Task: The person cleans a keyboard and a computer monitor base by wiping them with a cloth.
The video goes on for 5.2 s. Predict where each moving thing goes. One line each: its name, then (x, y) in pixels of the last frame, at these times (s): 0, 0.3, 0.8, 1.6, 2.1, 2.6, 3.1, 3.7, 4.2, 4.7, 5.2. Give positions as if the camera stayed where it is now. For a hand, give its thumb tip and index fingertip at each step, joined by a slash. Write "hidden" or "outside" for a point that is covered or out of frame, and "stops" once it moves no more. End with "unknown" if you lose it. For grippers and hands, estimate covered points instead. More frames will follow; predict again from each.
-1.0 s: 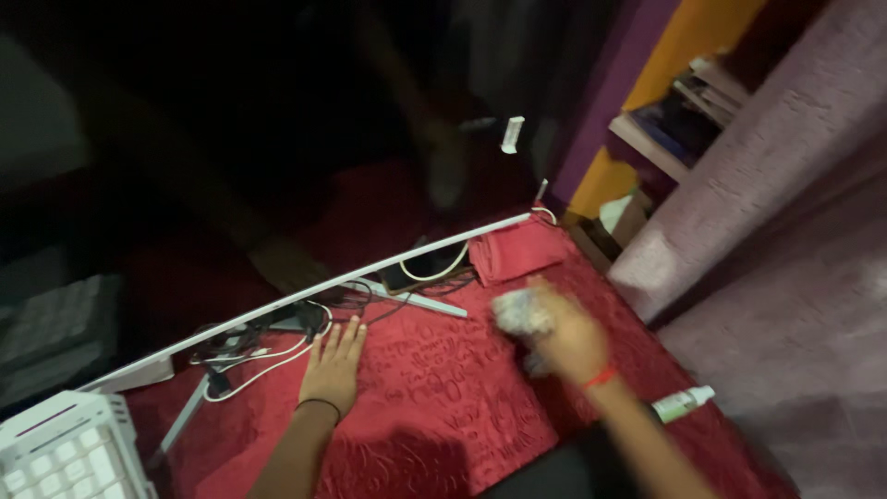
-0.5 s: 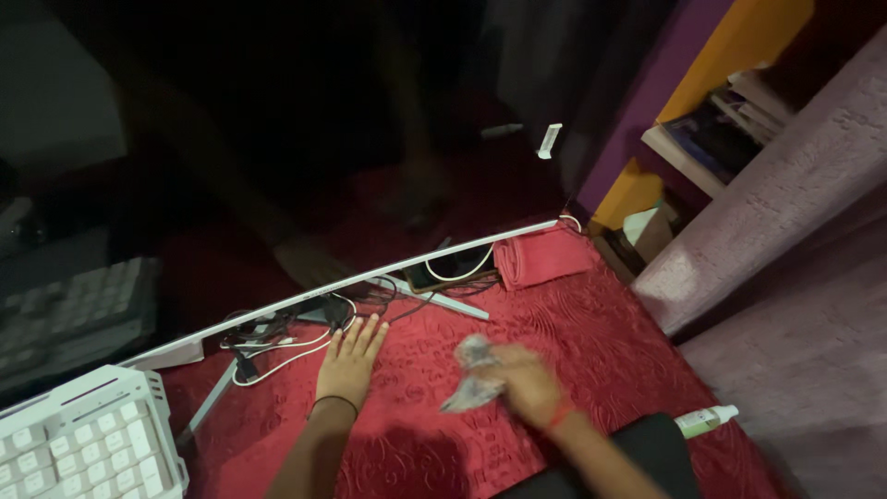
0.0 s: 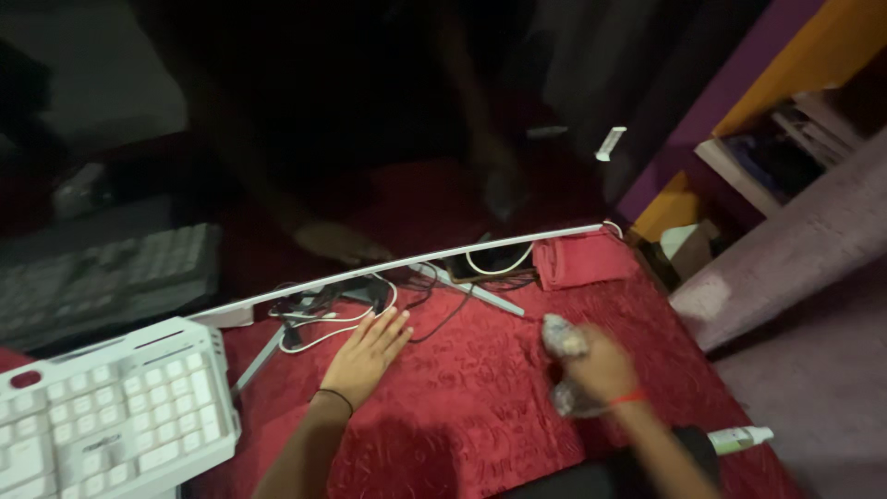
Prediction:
grey patterned wiping cloth: (564, 355) (325, 480) (341, 454) outside (305, 498) (299, 492) stops
left hand: (381, 356)/(406, 325) (369, 364)/(391, 336) (325, 387)/(349, 350) (334, 358)/(327, 356) (339, 359)/(331, 354) (353, 381)/(326, 358) (355, 381)/(332, 360) (351, 379)/(331, 360) (348, 382)/(330, 361) (341, 397)/(335, 360) (326, 394)/(330, 369)
right hand: (567, 358)/(576, 332) (399, 457)/(393, 429) (367, 457)/(363, 448) (334, 480)/(320, 458) (321, 496)/(308, 477) (486, 291)/(482, 288) (505, 251)/(500, 250) (508, 240)/(542, 223) (520, 237)/(548, 221) (520, 250)/(533, 237) (525, 241)/(528, 241)

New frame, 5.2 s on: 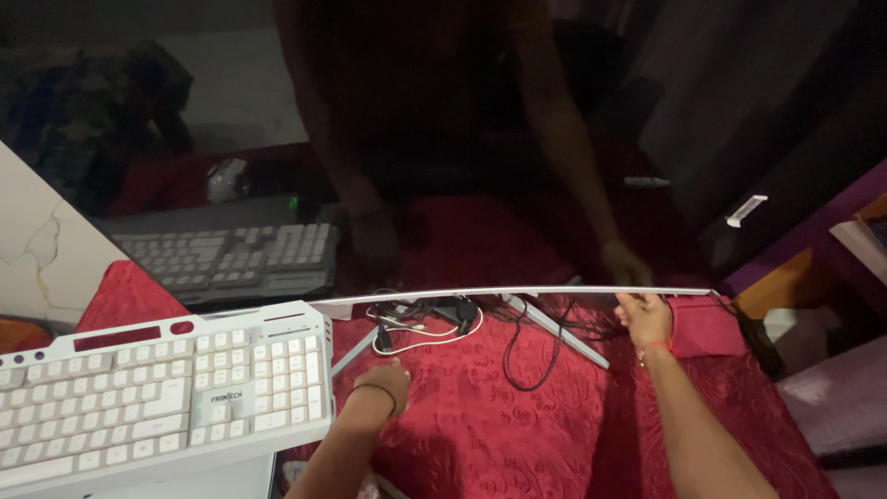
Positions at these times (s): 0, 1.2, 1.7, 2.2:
grey patterned wiping cloth: (371, 488) (371, 488) (283, 483) (638, 434)
right hand: (620, 292)/(622, 293) (594, 330)/(596, 322) (420, 478)/(413, 470) (658, 447)/(648, 426)

